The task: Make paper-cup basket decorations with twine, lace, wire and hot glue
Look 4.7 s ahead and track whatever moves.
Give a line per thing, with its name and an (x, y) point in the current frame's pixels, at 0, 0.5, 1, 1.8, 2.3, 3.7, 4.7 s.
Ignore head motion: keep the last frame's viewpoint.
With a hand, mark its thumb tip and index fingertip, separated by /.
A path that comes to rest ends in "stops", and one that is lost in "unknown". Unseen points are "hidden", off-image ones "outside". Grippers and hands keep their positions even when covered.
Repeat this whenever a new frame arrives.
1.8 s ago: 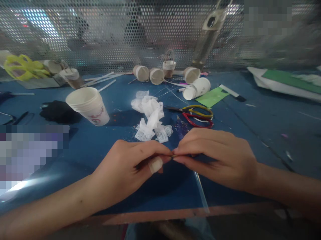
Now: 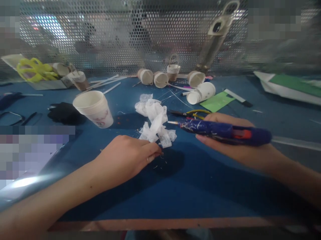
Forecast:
blue hot glue gun: (223, 132) (216, 166) (219, 168) (227, 170) (228, 170) (230, 169) (234, 168)
left hand: (153, 153)/(157, 155) (153, 156)/(159, 159) (156, 154)/(160, 159) (159, 153)/(160, 158) (161, 154)/(159, 159) stops
right hand: (199, 137)/(207, 136) (207, 162)/(215, 161) (208, 160)/(217, 162) (211, 159)/(222, 164) (210, 158)/(223, 164) stops

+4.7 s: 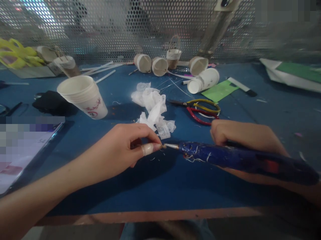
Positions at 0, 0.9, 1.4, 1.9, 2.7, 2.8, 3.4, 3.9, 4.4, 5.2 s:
blue hot glue gun: (243, 160) (235, 154) (222, 156) (210, 163) (189, 175) stops
thin twine-wrapped wire: (162, 146) (162, 141) (159, 136) (165, 136) (170, 146) (169, 146) (168, 143) (167, 142) (147, 109) (151, 136)
notched green paper sheet: (220, 90) (220, 90) (220, 90) (220, 90) (220, 90) (220, 90) (219, 91) (252, 68) (209, 119) (163, 140)
white paper cup with dark print: (204, 81) (204, 81) (204, 81) (204, 81) (204, 81) (204, 81) (204, 81) (196, 75) (210, 78) (210, 78)
left hand: (159, 146)/(158, 152) (152, 142)/(157, 144) (149, 135)/(154, 137) (151, 135)/(160, 135) (155, 146)/(163, 142) (154, 145)/(163, 143) (153, 142)/(163, 141) (153, 142)/(162, 141) (134, 113)/(145, 112) (143, 137)/(149, 138)
right hand: (213, 149)/(230, 155) (207, 146)/(224, 152) (208, 148)/(212, 150) unknown

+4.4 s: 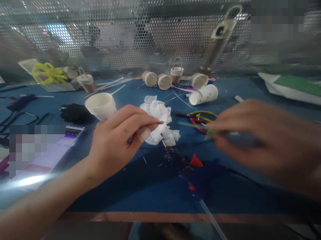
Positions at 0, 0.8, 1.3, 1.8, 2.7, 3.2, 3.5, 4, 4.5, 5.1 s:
blue hot glue gun: (194, 174) (194, 174) hidden hidden (199, 125) (214, 114) (208, 114) (208, 115) (209, 119) (214, 119)
thin twine-wrapped wire: (161, 123) (161, 143) (160, 142) (164, 146) (175, 170) (175, 175) (167, 150) stops
notched green paper sheet: (208, 131) (171, 146) (171, 146) (166, 162) (176, 158) (178, 166) (171, 164) stops
small white lace scrap: (173, 137) hidden hidden hidden (182, 136) (191, 131) (184, 121) (185, 130) (186, 131) (187, 134)
left hand: (152, 125)/(160, 125) (154, 144)/(159, 145) (153, 142)/(158, 142) (155, 146)/(162, 147) (169, 168)/(168, 171) (166, 169)/(168, 173) (159, 149)/(166, 151) stops
right hand: (216, 131)/(209, 132) (218, 181)/(194, 168) unknown

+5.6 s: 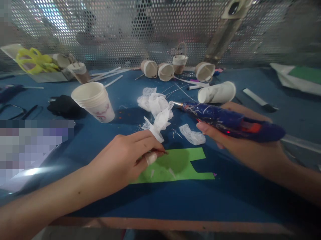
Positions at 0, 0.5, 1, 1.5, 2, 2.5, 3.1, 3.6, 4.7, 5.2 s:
blue hot glue gun: (232, 123) (238, 149) (228, 159) (230, 161) (228, 163) (226, 167) (228, 164) (223, 168) hidden hidden
thin twine-wrapped wire: (165, 152) (164, 156) (165, 157) (164, 158) (163, 158) (164, 158) (163, 157) (163, 159) stops
left hand: (154, 151)/(163, 155) (154, 154)/(160, 159) (158, 156)/(164, 159) (158, 156)/(162, 160) (158, 156)/(160, 160) (157, 157)/(162, 159) (156, 156)/(162, 159) (156, 158)/(162, 161) (150, 156)/(163, 161) (149, 155)/(161, 160)
right hand: (198, 125)/(210, 126) (209, 148)/(223, 148) (208, 158)/(220, 155) (207, 161)/(220, 158) (207, 163)/(218, 161) (206, 160)/(218, 162) (209, 159)/(219, 161) (204, 154)/(214, 161) unknown

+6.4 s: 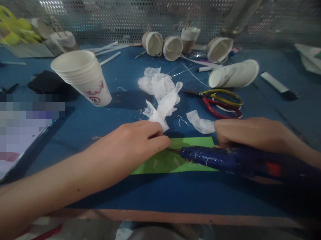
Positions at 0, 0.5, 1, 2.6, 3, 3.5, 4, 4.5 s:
blue hot glue gun: (245, 162) (244, 161) (243, 165) (239, 164) (240, 163) (248, 162) (238, 162) (243, 162)
right hand: (219, 146)/(239, 154) (220, 147)/(239, 154) (219, 145)/(235, 153) (216, 147)/(229, 156) (220, 141)/(226, 152) (220, 148)/(233, 155) (222, 138)/(226, 152) (220, 138)/(227, 147)

